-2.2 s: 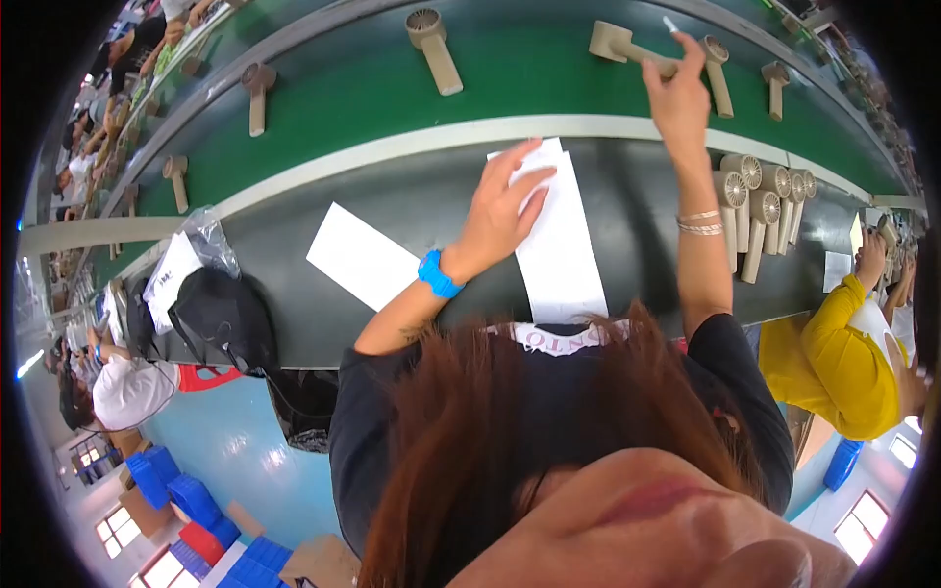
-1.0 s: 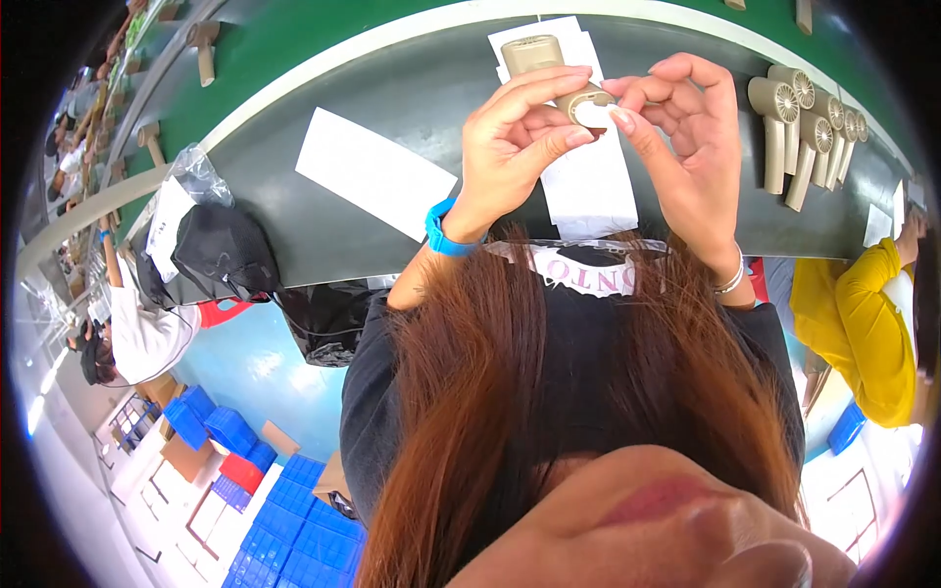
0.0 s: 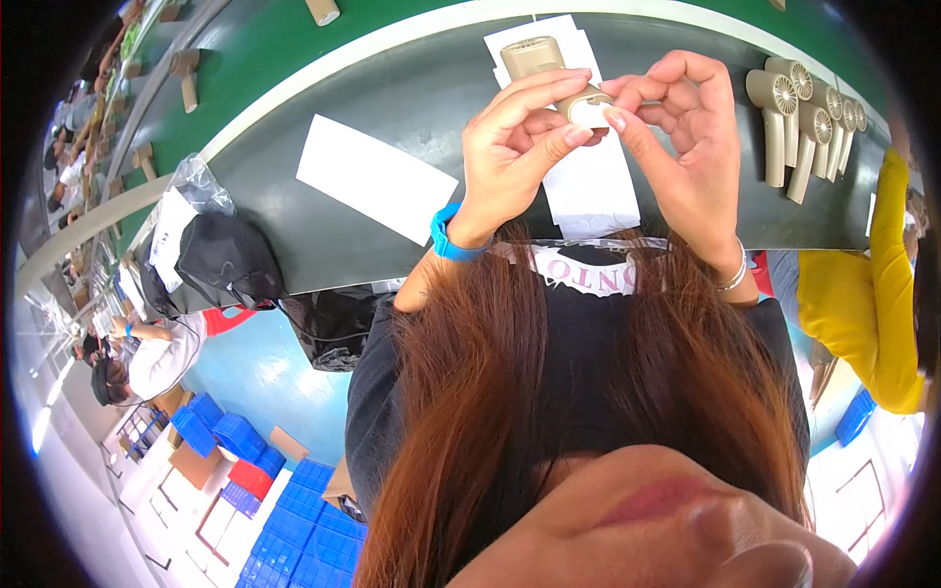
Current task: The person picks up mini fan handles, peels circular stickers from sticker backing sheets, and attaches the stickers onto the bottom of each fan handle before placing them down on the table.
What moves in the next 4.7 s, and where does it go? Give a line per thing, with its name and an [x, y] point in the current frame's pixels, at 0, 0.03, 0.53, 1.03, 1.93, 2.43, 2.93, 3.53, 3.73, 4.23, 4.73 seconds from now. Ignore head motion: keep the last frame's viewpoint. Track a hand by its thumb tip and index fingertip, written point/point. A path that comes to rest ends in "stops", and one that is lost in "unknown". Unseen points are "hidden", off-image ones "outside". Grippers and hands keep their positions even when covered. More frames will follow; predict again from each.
beige mini fan: [555, 79] [556, 78] [553, 76] [555, 78] [558, 79] [561, 78] [571, 78] outside outside [321, 49] [321, 49]
beige mini fan: hidden hidden hidden hidden hidden hidden hidden outside outside outside [487, 51]
round white sticker: [590, 113] [589, 114] [590, 117] [593, 116] [595, 118] [597, 117] [605, 120] [505, 56] outside hidden hidden

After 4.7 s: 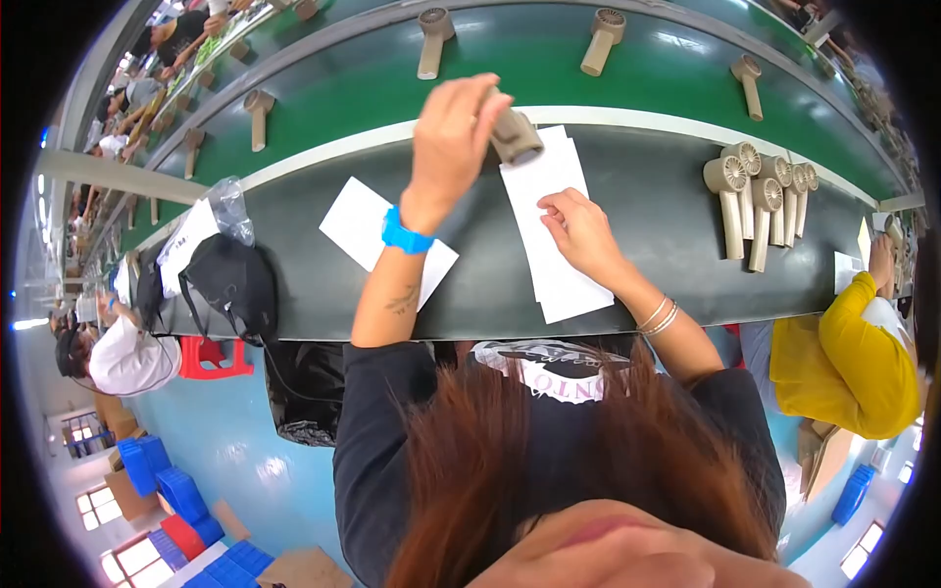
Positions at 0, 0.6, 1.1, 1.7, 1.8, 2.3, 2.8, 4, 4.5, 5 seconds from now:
beige mini fan: [507, 129] [511, 161] [543, 188] [559, 198] [558, 197] [559, 197] [562, 198] [572, 150] [568, 57] hidden
beige mini fan: [601, 40] [601, 40] [601, 40] [601, 40] [601, 40] [601, 40] [601, 40] [601, 40] [435, 53] [505, 140]
round white sticker: hidden hidden [596, 208] [582, 237] [581, 236] [580, 237] [582, 237] [581, 201] hidden hidden
left hand: [499, 99]/[489, 79] [519, 148]/[497, 107] [555, 216]/[542, 179] [576, 251]/[574, 209] [576, 251]/[574, 209] [576, 250]/[573, 209] [577, 249]/[577, 212] [592, 205]/[578, 181] [431, 83]/[435, 68] [510, 133]/[492, 106]
right hand: [546, 217]/[543, 207] [538, 212]/[542, 202] [604, 208]/[610, 193] [597, 237]/[623, 206] [597, 236]/[622, 206] [595, 237]/[621, 208] [597, 237]/[622, 210] [582, 195]/[564, 148] [578, 74]/[562, 46] [567, 228]/[567, 218]

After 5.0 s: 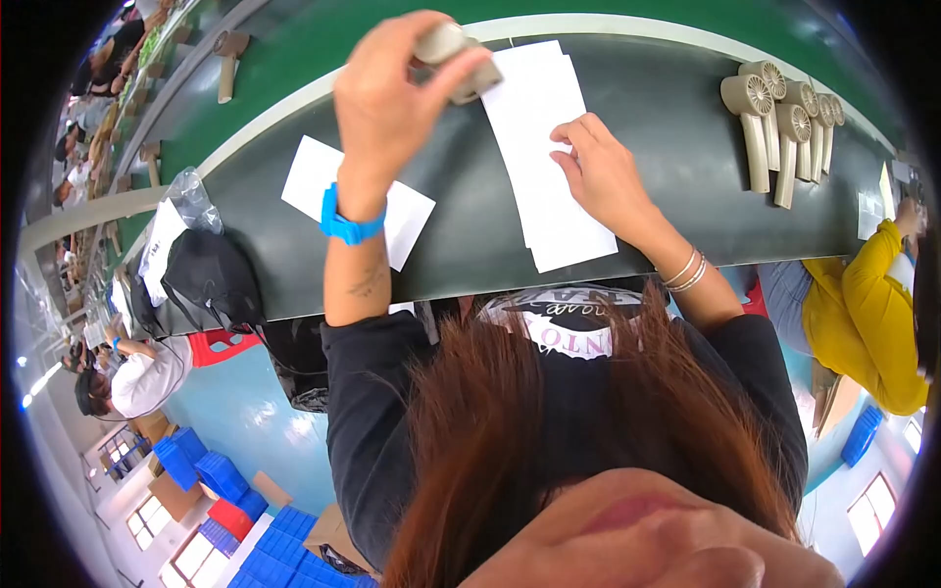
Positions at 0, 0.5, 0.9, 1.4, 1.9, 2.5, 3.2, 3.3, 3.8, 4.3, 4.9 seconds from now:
beige mini fan: [459, 62] [498, 93] [506, 75] [513, 101] [535, 116] [538, 111] [539, 111] [541, 111] [541, 114] [516, 64] outside
beige mini fan: [742, 26] [742, 26] [742, 26] [742, 26] [742, 26] [742, 26] [742, 26] [742, 26] [742, 26] [742, 26] outside
round white sticker: hidden hidden hidden [610, 139] [567, 159] [572, 158] [572, 160] [574, 160] [576, 165] [504, 78] hidden
left hand: [470, 50]/[439, 21] [533, 83]/[493, 50] [541, 77]/[503, 44] [550, 132]/[528, 89] [557, 176]/[559, 115] [564, 172]/[567, 121] [565, 172]/[571, 126] [567, 172]/[574, 128] [570, 177]/[576, 136] [489, 69]/[499, 52] outside
right hand: [559, 153]/[559, 142] [556, 138]/[560, 132] [559, 123]/[560, 119] [621, 140]/[626, 117] [594, 149]/[610, 109] [598, 146]/[614, 114] [599, 152]/[623, 114] [598, 152]/[625, 114] [596, 157]/[628, 114] [580, 107]/[598, 74] [581, 100]/[577, 83]

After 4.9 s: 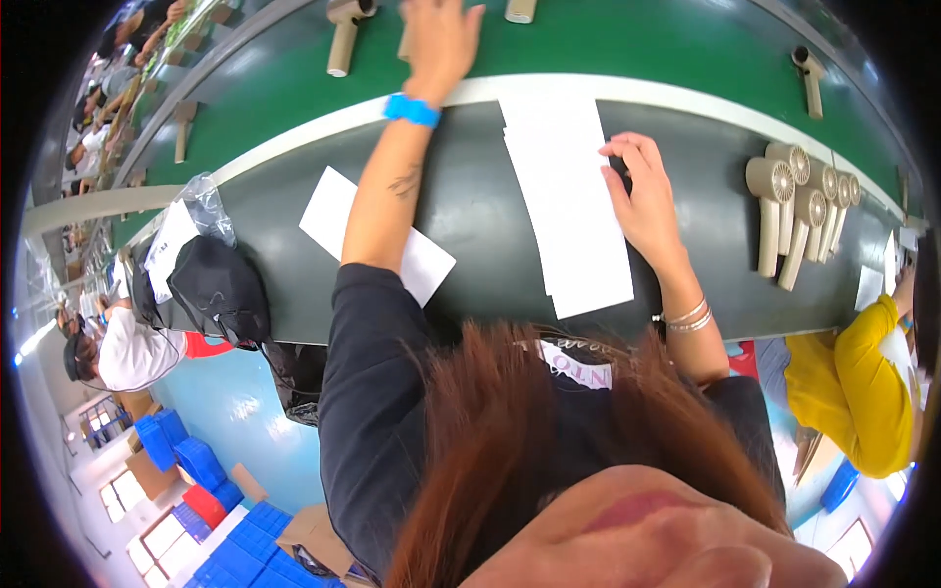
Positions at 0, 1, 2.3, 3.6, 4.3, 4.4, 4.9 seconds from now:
beige mini fan: [412, 35] [574, 185] [593, 262] [603, 260] [604, 265] [605, 266] [595, 234]
round white sticker: hidden hidden [606, 280] [617, 289] [616, 284] [619, 287] [589, 246]
left hand: [470, 21]/outside [604, 165]/[574, 117] [599, 286]/[608, 232] [603, 292]/[617, 237] [607, 290]/[619, 244] [608, 291]/[620, 247] [587, 259]/[596, 214]
right hand: [608, 168]/[606, 151] [601, 192]/[606, 186] [624, 278]/[661, 239] [633, 282]/[665, 246] [640, 286]/[673, 247] [642, 287]/[676, 248] [656, 231]/[714, 193]

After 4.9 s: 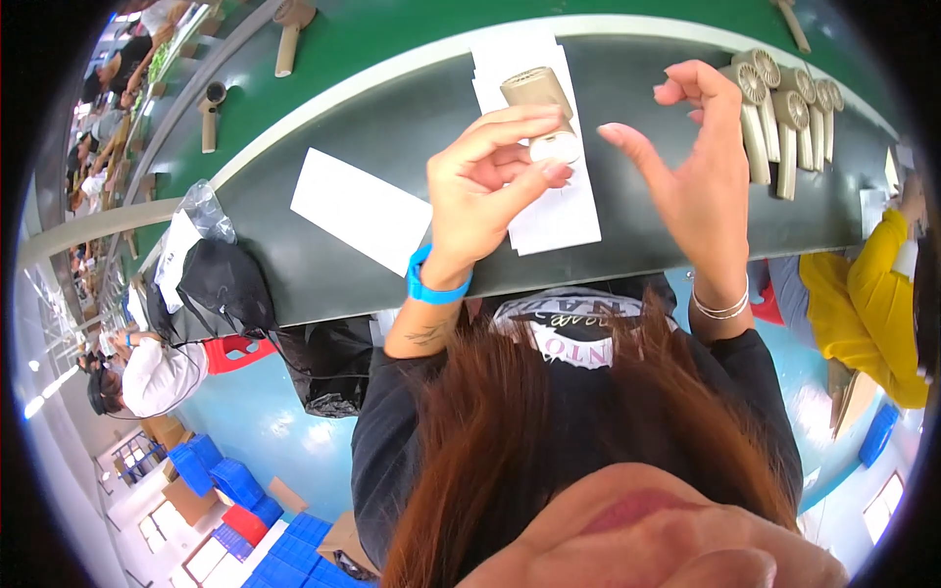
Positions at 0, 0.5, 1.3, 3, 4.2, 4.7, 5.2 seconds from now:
beige mini fan: [543, 115] outside hidden [257, 70] stops
beige mini fan: outside outside hidden [561, 123] [549, 154] [553, 148] [562, 149]
left hand: [557, 164]/[554, 117] outside [553, 102]/[559, 77] [586, 139]/[585, 71] [574, 201]/[564, 147] [574, 197]/[567, 146] [577, 196]/[573, 153]
right hand: [619, 126]/[661, 72] [575, 200]/[540, 160] [573, 135]/[575, 127] [587, 117]/[605, 12] [606, 183]/[643, 112] [608, 180]/[645, 118] [608, 180]/[647, 122]

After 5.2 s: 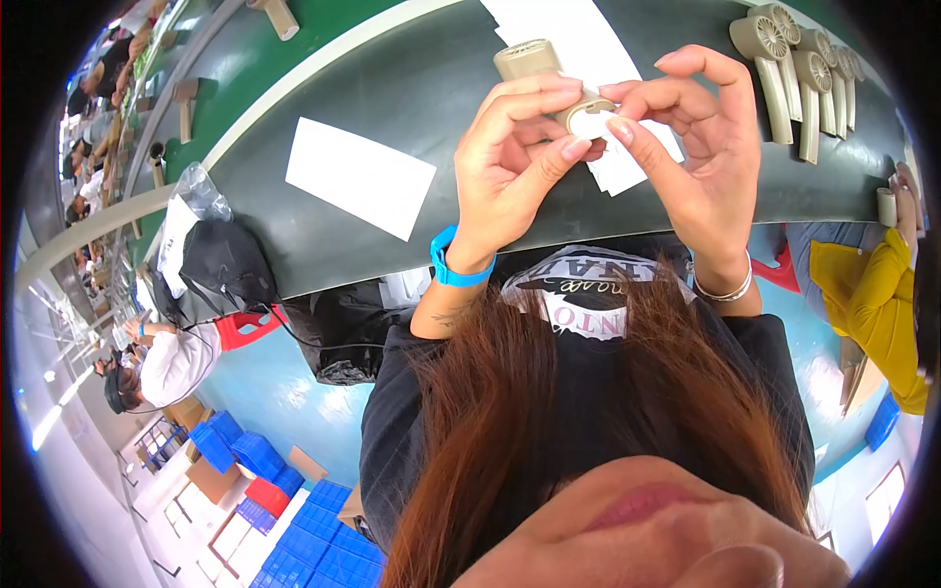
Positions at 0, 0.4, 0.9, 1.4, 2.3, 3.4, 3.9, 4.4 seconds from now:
beige mini fan: [551, 82] [562, 80] [566, 95] [472, 32] hidden outside stops
beige mini fan: hidden hidden hidden hidden hidden outside [548, 28] [576, 78]
round white sticker: [591, 123] [597, 126] [611, 135] [544, 115] hidden hidden hidden hidden
round white sticker: hidden hidden hidden hidden hidden [676, 97] [684, 113] [621, 134]
left hand: [582, 142]/[574, 94] [590, 141]/[582, 96] [598, 144]/[591, 102] [558, 108]/[519, 80] [610, 135]/[590, 64] outside [554, 42]/outside [607, 154]/[609, 93]
right hand: [616, 123]/[658, 59] [624, 127]/[653, 60] [639, 117]/[656, 55] [542, 78]/[502, 47] [635, 85]/[633, 76] [695, 100]/[701, 97] [703, 121]/[709, 110] [648, 138]/[675, 103]

